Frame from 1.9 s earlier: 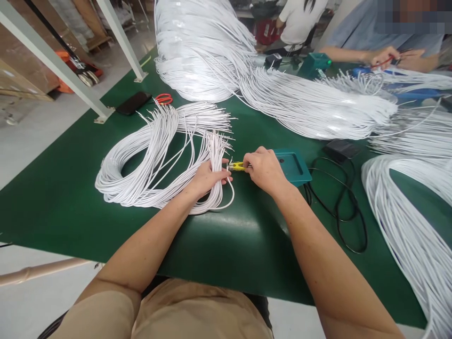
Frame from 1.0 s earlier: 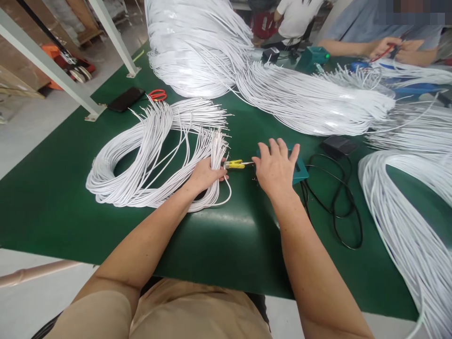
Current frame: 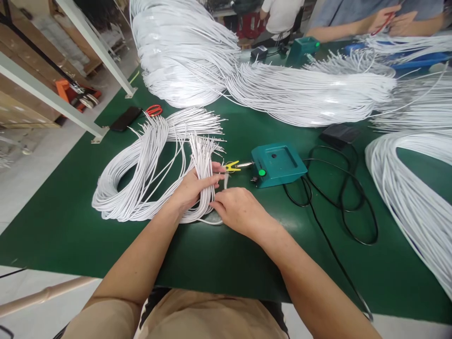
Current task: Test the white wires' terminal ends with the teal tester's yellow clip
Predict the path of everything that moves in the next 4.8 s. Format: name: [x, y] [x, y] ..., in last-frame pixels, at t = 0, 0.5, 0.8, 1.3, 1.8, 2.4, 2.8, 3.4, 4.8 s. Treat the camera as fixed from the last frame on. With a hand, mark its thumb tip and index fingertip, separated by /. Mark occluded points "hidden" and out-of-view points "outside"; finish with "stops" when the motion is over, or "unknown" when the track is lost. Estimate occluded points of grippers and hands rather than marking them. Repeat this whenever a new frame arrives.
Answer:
left hand: [221, 177]/[219, 166] [230, 188]/[227, 178] [227, 180]/[220, 176] [228, 182]/[218, 177] [231, 187]/[223, 182] [226, 183]/[219, 176] [227, 183]/[221, 177] [225, 185]/[227, 169] [223, 178]/[221, 168]
right hand: [215, 204]/[219, 211] [223, 173]/[226, 171] [220, 173]/[226, 177] [226, 169]/[228, 176] [231, 162]/[230, 177] [229, 167]/[227, 172] [230, 174]/[233, 178] [230, 173]/[227, 180] [254, 156]/[257, 141]

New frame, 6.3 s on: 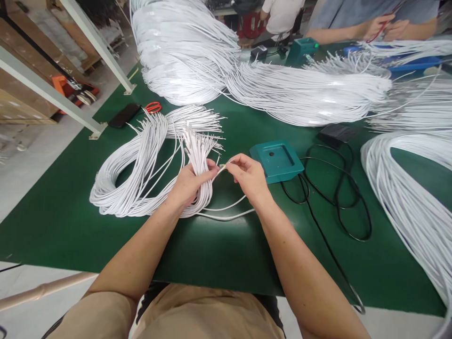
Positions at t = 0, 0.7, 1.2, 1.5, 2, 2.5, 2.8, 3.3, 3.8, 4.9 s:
left hand: [218, 171]/[214, 166] [223, 176]/[212, 175] [228, 179]/[218, 179] [224, 176]/[216, 170] [222, 178]/[223, 163] [221, 173]/[218, 161] [222, 175]/[219, 163] [220, 175]/[216, 162] [216, 172]/[213, 160] [223, 175]/[211, 173]
right hand: [226, 165]/[228, 168] [223, 162]/[225, 170] [228, 156]/[226, 169] [226, 158]/[222, 165] [226, 168]/[224, 172] [240, 164]/[235, 166] [240, 163]/[235, 166] [250, 154]/[253, 141] [207, 187]/[211, 190] [221, 160]/[224, 164]

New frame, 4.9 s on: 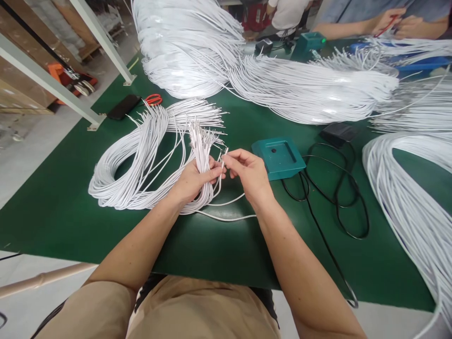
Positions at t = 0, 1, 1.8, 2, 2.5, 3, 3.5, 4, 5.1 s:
left hand: [225, 170]/[213, 169] [227, 171]/[214, 169] [227, 170]/[213, 168] [226, 171]/[211, 168] [225, 173]/[209, 171] [222, 170]/[207, 168] [224, 171]/[211, 170] [223, 171]/[211, 168] [218, 169]/[220, 155]
right hand: [224, 155]/[227, 159] [229, 148]/[226, 161] [226, 160]/[237, 169] [230, 156]/[227, 158] [232, 149]/[227, 165] [226, 157]/[223, 160] [232, 159]/[228, 160] [226, 155]/[224, 159] [224, 164]/[219, 167]

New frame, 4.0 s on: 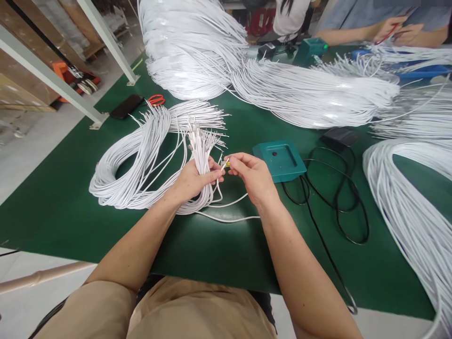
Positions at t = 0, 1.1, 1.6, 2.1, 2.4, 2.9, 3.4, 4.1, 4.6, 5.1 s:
left hand: [224, 173]/[212, 170] [219, 171]/[221, 157] [219, 171]/[219, 158] [220, 173]/[221, 159] [223, 170]/[220, 158] [222, 169]/[219, 158] [223, 170]/[220, 160] [216, 168]/[216, 161] [220, 173]/[217, 163] [224, 170]/[218, 168]
right hand: [227, 157]/[225, 161] [225, 166]/[220, 169] [226, 165]/[223, 169] [224, 164]/[222, 170] [240, 161]/[236, 161] [243, 161]/[238, 163] [250, 153]/[252, 141] [210, 184]/[210, 185] [223, 189]/[220, 196] [223, 162]/[227, 170]

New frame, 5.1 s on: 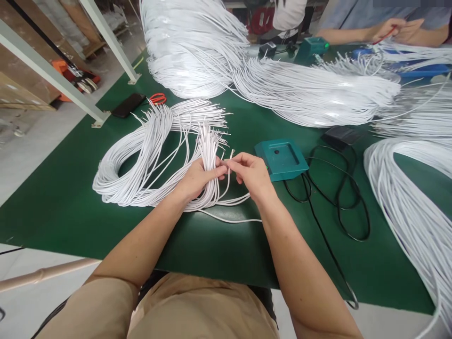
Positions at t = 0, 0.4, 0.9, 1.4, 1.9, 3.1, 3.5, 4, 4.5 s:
left hand: [227, 167]/[221, 166] [232, 174]/[222, 170] [231, 168]/[220, 166] [233, 174]/[225, 174] [229, 170]/[221, 167] [226, 167]/[222, 156] [226, 169]/[223, 160] [225, 170]/[222, 160] [223, 168]/[221, 160]
right hand: [226, 159]/[230, 167] [227, 155]/[230, 161] [228, 155]/[232, 164] [233, 151]/[231, 164] [230, 154]/[227, 159] [246, 159]/[240, 160] [245, 159]/[241, 160] [256, 151]/[260, 136] [218, 187]/[214, 186]

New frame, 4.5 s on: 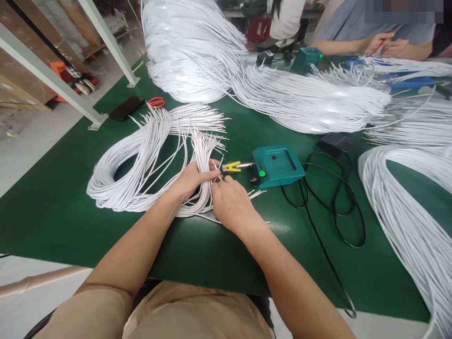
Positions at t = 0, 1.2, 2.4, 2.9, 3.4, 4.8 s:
left hand: [221, 173]/[219, 165] [225, 174]/[218, 171] [226, 176]/[214, 174] [226, 176]/[217, 174] [227, 176]/[225, 158] [223, 172]/[221, 161]
right hand: [216, 193]/[212, 191] [243, 190]/[235, 188] [229, 167]/[221, 166] [228, 169]/[228, 171] [226, 168]/[226, 170] [242, 166]/[237, 168]

